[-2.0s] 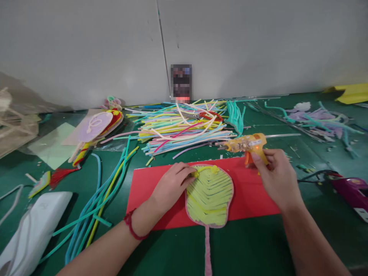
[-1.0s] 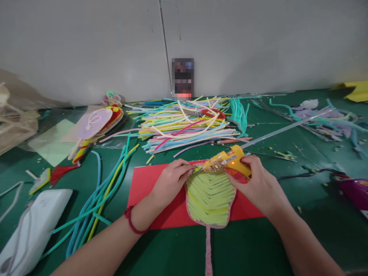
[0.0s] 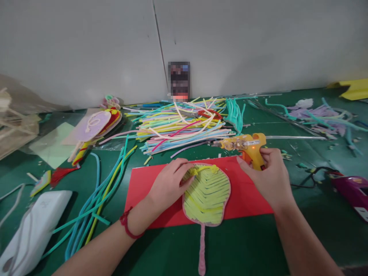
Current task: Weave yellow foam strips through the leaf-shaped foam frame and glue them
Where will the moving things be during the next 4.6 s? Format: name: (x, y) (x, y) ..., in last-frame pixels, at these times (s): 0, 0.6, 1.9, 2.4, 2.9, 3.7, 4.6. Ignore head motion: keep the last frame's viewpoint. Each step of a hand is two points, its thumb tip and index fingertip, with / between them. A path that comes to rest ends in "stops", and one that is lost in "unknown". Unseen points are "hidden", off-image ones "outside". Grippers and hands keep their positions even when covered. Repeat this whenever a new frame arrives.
yellow hot glue gun: (249, 144) (256, 141) (239, 146) stops
pink leaf-shaped frame woven with yellow strips: (206, 195) (209, 195) (207, 194) (205, 200) (206, 203) (206, 200) (206, 198)
left hand: (192, 176)/(194, 168) (215, 171)/(214, 165) (205, 163)/(203, 161) (201, 168)/(201, 167) (199, 176)/(195, 173) (189, 165)/(196, 164) (192, 169)/(196, 164)
right hand: (238, 158)/(254, 152) (248, 155)/(261, 150) (238, 155)/(248, 149) (215, 166)/(212, 165) (213, 165)/(210, 173) (212, 171)/(212, 175) (212, 169)/(213, 174)

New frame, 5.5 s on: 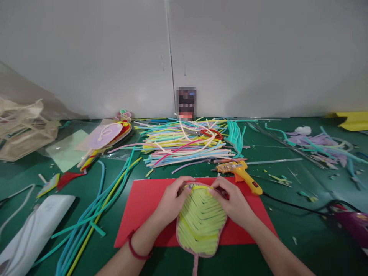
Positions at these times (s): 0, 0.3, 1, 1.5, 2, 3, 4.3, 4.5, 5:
yellow hot glue gun: (237, 169) (237, 169) (237, 169) (237, 169) (238, 168) (229, 166) (221, 179) stops
pink leaf-shaped frame woven with yellow strips: (201, 219) (201, 220) (203, 217) (204, 218) (209, 200) (211, 207) stops
left hand: (190, 186)/(194, 182) (191, 187)/(194, 182) (192, 186)/(194, 179) (192, 186)/(195, 179) (189, 182)/(188, 171) (188, 187)/(191, 186) stops
right hand: (210, 189)/(213, 195) (212, 190)/(215, 196) (214, 190)/(214, 192) (213, 189)/(213, 192) (244, 168)/(248, 174) (220, 182)/(234, 170) (223, 194)/(228, 182) stops

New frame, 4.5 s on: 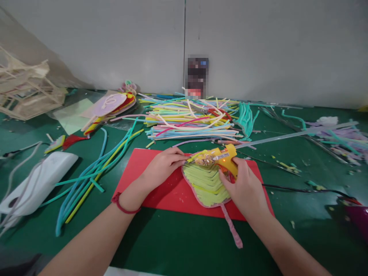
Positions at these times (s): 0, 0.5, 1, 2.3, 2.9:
yellow hot glue gun: (221, 157) (223, 156) (223, 156) (236, 153) (240, 152)
right hand: (222, 169)/(229, 160) (224, 169)/(230, 161) (224, 169)/(229, 160) (227, 167)/(241, 159) (230, 166)/(243, 158)

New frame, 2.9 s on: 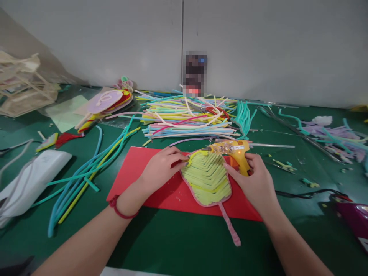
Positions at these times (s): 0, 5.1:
yellow hot glue gun: (237, 150) (248, 148)
pink leaf-shaped frame woven with yellow strips: (207, 178) (200, 180)
left hand: (186, 162)/(188, 161) (185, 154)/(183, 149)

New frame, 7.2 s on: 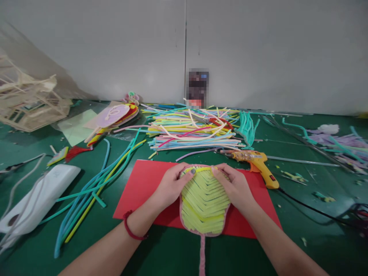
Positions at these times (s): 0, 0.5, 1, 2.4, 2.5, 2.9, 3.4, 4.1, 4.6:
left hand: (195, 172)/(196, 172) (195, 173)/(197, 173) (196, 172)/(198, 171) (196, 173)/(197, 177) (197, 176)/(197, 176) (196, 172)/(196, 173) (187, 165)/(191, 177) (190, 167)/(190, 178) (197, 173)/(195, 174)

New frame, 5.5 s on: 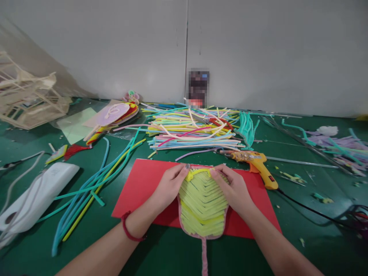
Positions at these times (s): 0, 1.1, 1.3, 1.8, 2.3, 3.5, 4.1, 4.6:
yellow hot glue gun: (255, 160) (255, 160) (255, 160) (255, 160) (255, 160) (255, 160) (252, 159) (281, 149)
pink leaf-shaped frame woven with yellow strips: (202, 202) (202, 203) (203, 197) (200, 192) (202, 200) (197, 190) stops
left hand: (189, 166)/(188, 178) (189, 167)/(190, 176) (192, 169)/(195, 165) (186, 167)/(190, 161) (185, 169)/(191, 164) (175, 150)/(180, 149) (177, 155)/(181, 157) (177, 155)/(180, 157)
right hand: (211, 171)/(211, 178) (212, 172)/(211, 178) (214, 169)/(213, 176) (222, 164)/(211, 161) (222, 166)/(212, 164) (245, 170)/(240, 166) (256, 165)/(257, 169) (282, 156)/(281, 161)

